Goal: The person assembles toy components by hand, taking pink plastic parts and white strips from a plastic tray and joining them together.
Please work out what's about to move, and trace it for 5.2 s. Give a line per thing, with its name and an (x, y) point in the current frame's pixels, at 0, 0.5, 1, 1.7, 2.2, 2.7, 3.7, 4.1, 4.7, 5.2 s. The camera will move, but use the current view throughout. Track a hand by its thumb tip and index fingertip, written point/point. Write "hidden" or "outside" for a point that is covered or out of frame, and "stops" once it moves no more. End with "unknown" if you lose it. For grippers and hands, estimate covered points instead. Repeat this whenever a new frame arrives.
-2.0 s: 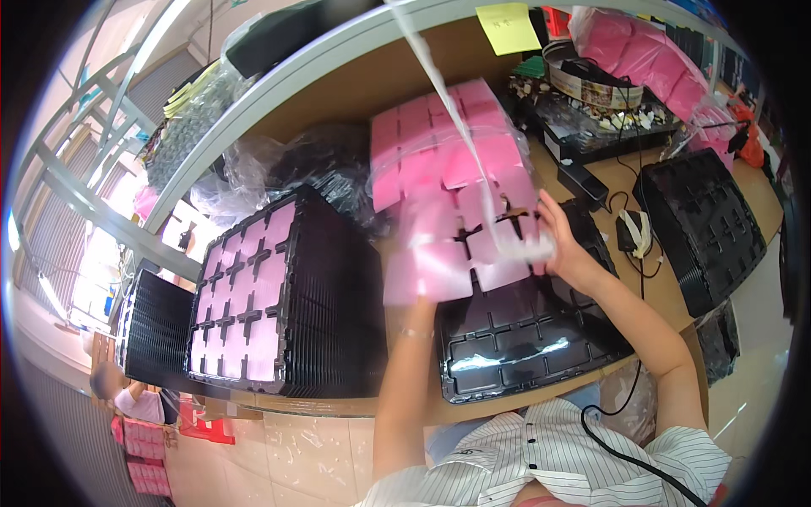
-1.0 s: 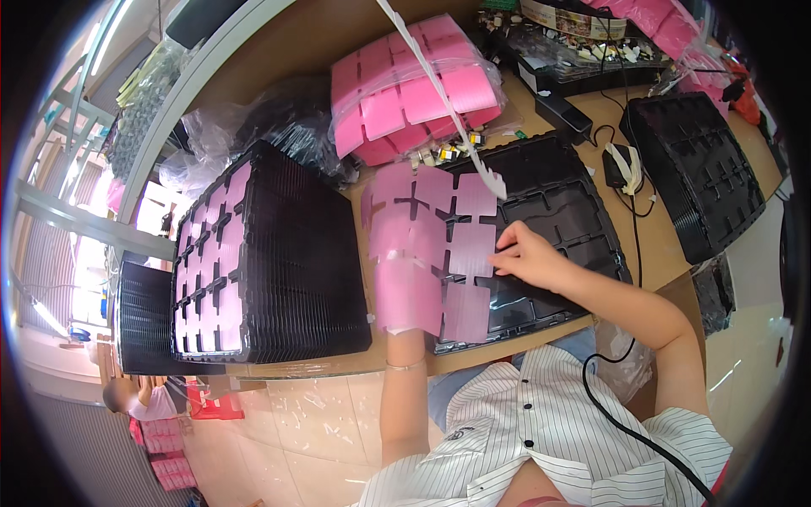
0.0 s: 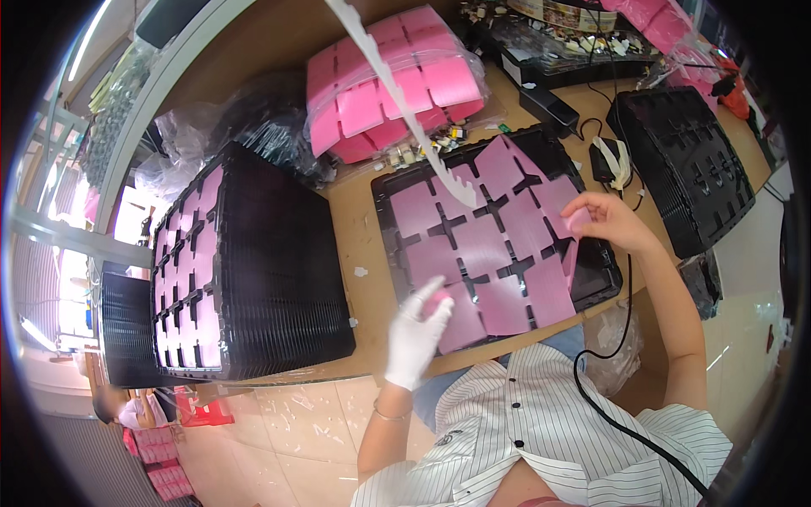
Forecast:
pink slotted foam sheet: (488, 243) (492, 239) (496, 234) (494, 236) (490, 238) (476, 245) (184, 273) stops
black plastic tray: (494, 238) (494, 238) (494, 238) (494, 238) (492, 241) (474, 248) (186, 275) stops
long white notched strip: (398, 99) (398, 99) (398, 99) (398, 99) (398, 99) (398, 99) (398, 99) (398, 99) (389, 86) (318, 118)
left hand: (450, 301)/(435, 273) (422, 289)/(406, 265) (438, 308)/(407, 273) (434, 259)/(435, 234) (436, 317)/(383, 275) (412, 323)/(370, 289) (156, 325)/(150, 311) (157, 329)/(151, 312) (407, 268)/(347, 220) (411, 224)/(414, 206)
right hand: (575, 228)/(564, 209) (581, 267)/(549, 216) (585, 244)/(582, 219) (567, 210)/(557, 192) (585, 268)/(579, 216) (643, 237)/(623, 194) (628, 219)/(605, 189) (608, 181)/(586, 159) (455, 227)/(453, 214) (445, 255)/(454, 248)

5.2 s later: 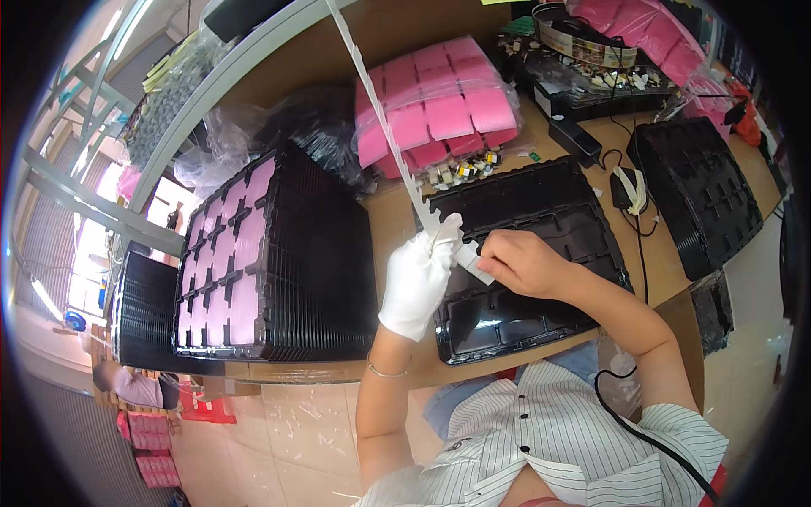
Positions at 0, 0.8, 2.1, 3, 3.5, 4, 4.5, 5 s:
long white notched strip: (384, 127) (304, 154) (313, 145) (324, 142) (376, 118) (403, 115) (354, 107) (389, 116)
small white tape piece: hidden hidden hidden hidden hidden (495, 259) (559, 186) hidden
left hand: (451, 231)/(453, 217) (368, 236)/(378, 230) (386, 241)/(398, 250) (385, 242)/(397, 257) (452, 244)/(454, 233) (482, 239)/(485, 222) (456, 227)/(460, 215) (479, 228)/(474, 216)
right hand: (479, 262)/(487, 257) (445, 223)/(457, 222) (445, 230)/(451, 223) (441, 184)/(435, 177) (495, 248)/(483, 257) (520, 261)/(509, 264) (558, 180)/(562, 182) (484, 237)/(485, 237)

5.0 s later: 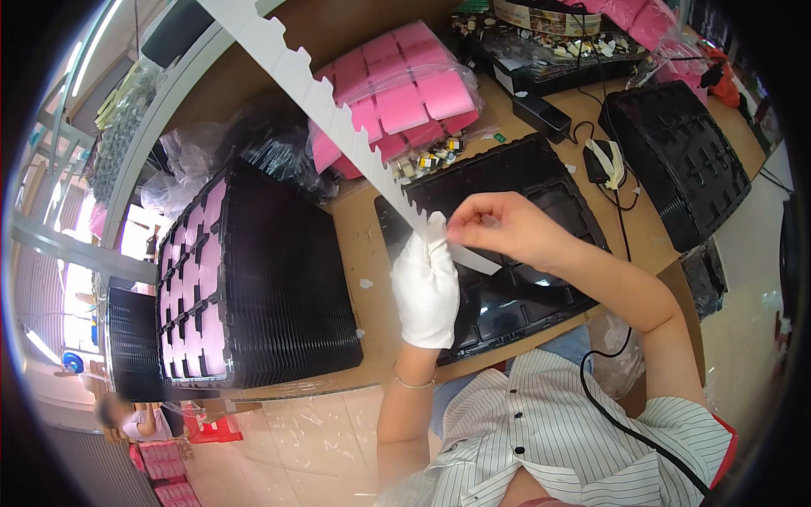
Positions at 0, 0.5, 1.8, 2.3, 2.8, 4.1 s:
long white notched strip: (332, 117) (338, 126) (381, 129) (366, 177) (346, 187) (441, 132)
small white tape piece: hidden hidden hidden hidden (454, 269) (454, 321)
left hand: (442, 226)/(436, 212) (422, 221)/(431, 215) (456, 226)/(449, 239) (426, 250)/(428, 258) (428, 248)/(430, 247) (419, 309)/(415, 300)
right hand: (449, 235)/(451, 234) (460, 237)/(467, 236) (488, 260)/(479, 255) (471, 284)/(452, 264) (481, 280)/(464, 269) (472, 325)/(467, 321)

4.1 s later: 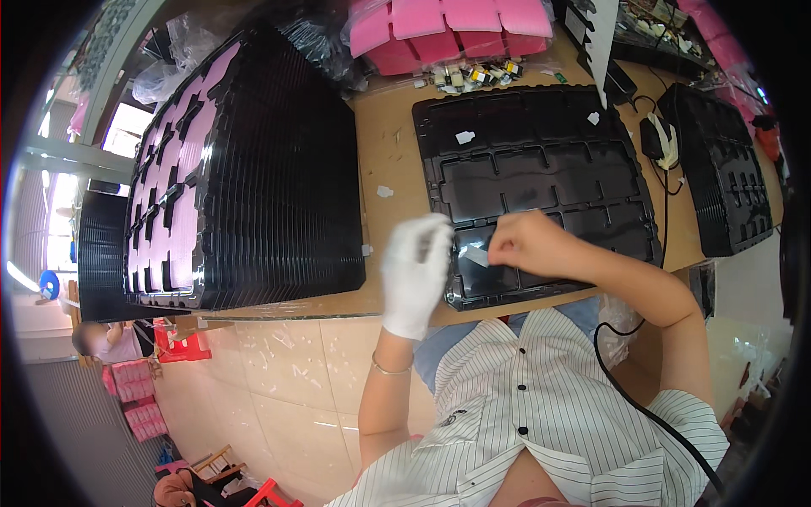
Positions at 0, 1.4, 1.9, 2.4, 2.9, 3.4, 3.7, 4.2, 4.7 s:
small white tape piece: (476, 256) (591, 230) (591, 227) (666, 315) hidden hidden hidden hidden hidden
left hand: (444, 234)/(441, 222) (448, 245)/(453, 233) (448, 244)/(455, 236) (447, 238)/(433, 217) (447, 233)/(434, 210) (423, 135)/(405, 123) (421, 135)/(415, 124) (423, 140)/(421, 126) (423, 140)/(422, 128)
right hand: (500, 265)/(494, 259) (656, 218)/(652, 218) (605, 229)/(604, 218) (664, 299)/(666, 301) (669, 208)/(671, 202) (465, 118)/(459, 108) (468, 132)/(468, 117) (474, 132)/(483, 123) (467, 133)/(480, 124)

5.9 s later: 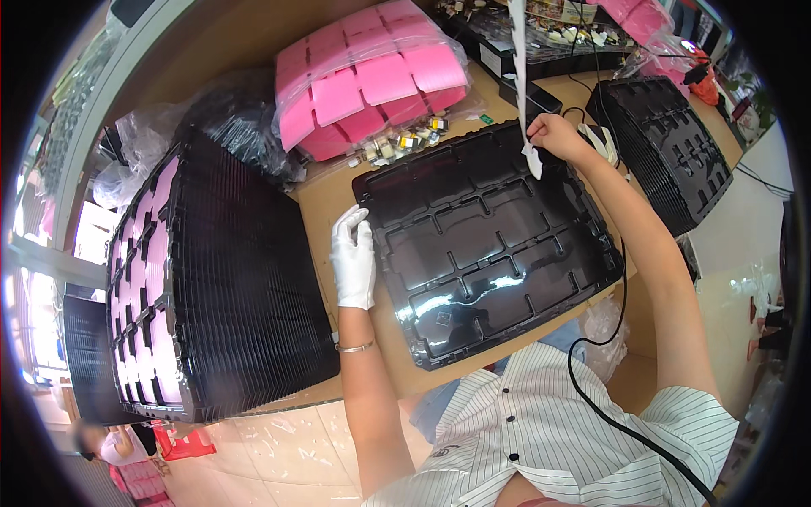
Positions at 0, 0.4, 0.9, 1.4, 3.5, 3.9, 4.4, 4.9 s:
pink slotted foam sheet: hidden hidden hidden hidden (422, 161) (468, 205) (478, 233) (483, 231)
left hand: (363, 222)/(364, 213) (361, 223)/(363, 214) (380, 222)/(368, 210) (394, 230)/(369, 208) (316, 234)/(349, 209) (404, 289)/(376, 266) (411, 314)/(389, 295) (399, 271)/(389, 261)
right hand: (529, 141)/(528, 133) (525, 147)/(532, 145) (525, 152)/(527, 147) (645, 330)/(646, 325) (526, 163)/(520, 165) (577, 223)/(583, 233) (577, 250)/(593, 252) (576, 185)/(576, 179)

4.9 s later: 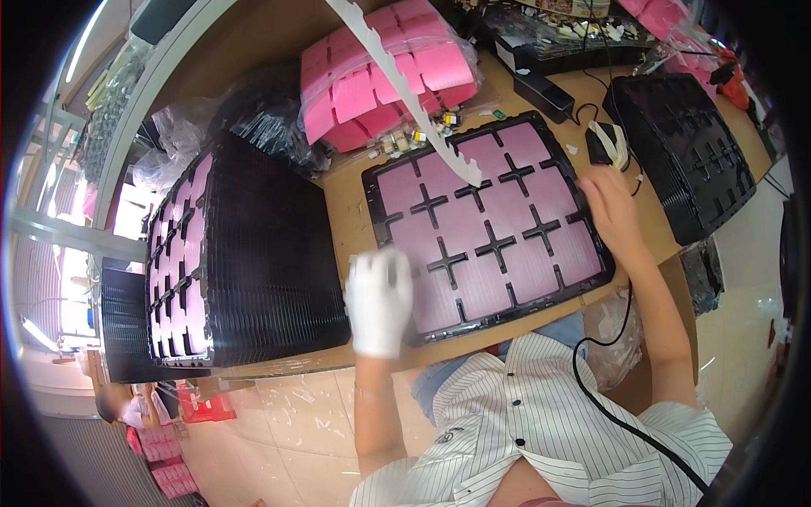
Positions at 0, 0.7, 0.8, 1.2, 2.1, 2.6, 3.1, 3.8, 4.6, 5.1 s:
pink slotted foam sheet: (485, 226) (485, 226) (485, 226) (482, 228) (180, 273) (165, 268) stops
black plastic tray: (485, 228) (485, 228) (485, 228) (482, 233) (183, 275) (168, 271) stops
long white notched strip: (402, 89) (402, 89) (402, 89) (402, 89) (402, 89) (402, 89) (322, 88) (312, 122) (252, 128) (253, 134)
small white tape piece: hidden hidden hidden hidden hidden hidden hidden hidden (427, 174) (410, 191)
left hand: (402, 257)/(395, 247) (430, 292)/(419, 265) (433, 284)/(401, 252) (405, 294)/(372, 269) (147, 331)/(144, 323) (114, 311)/(102, 302) (411, 194)/(399, 181) (385, 218)/(389, 202) (335, 238)/(339, 223) (335, 232)/(341, 221)
right hand: (581, 185)/(582, 179) (578, 247)/(570, 222) (576, 253)/(570, 216) (591, 232)/(599, 183) (613, 205)/(600, 162) (507, 154)/(485, 103) (443, 240)/(433, 223) (421, 251)/(445, 247) (423, 180)/(435, 167) (412, 201)/(418, 186)

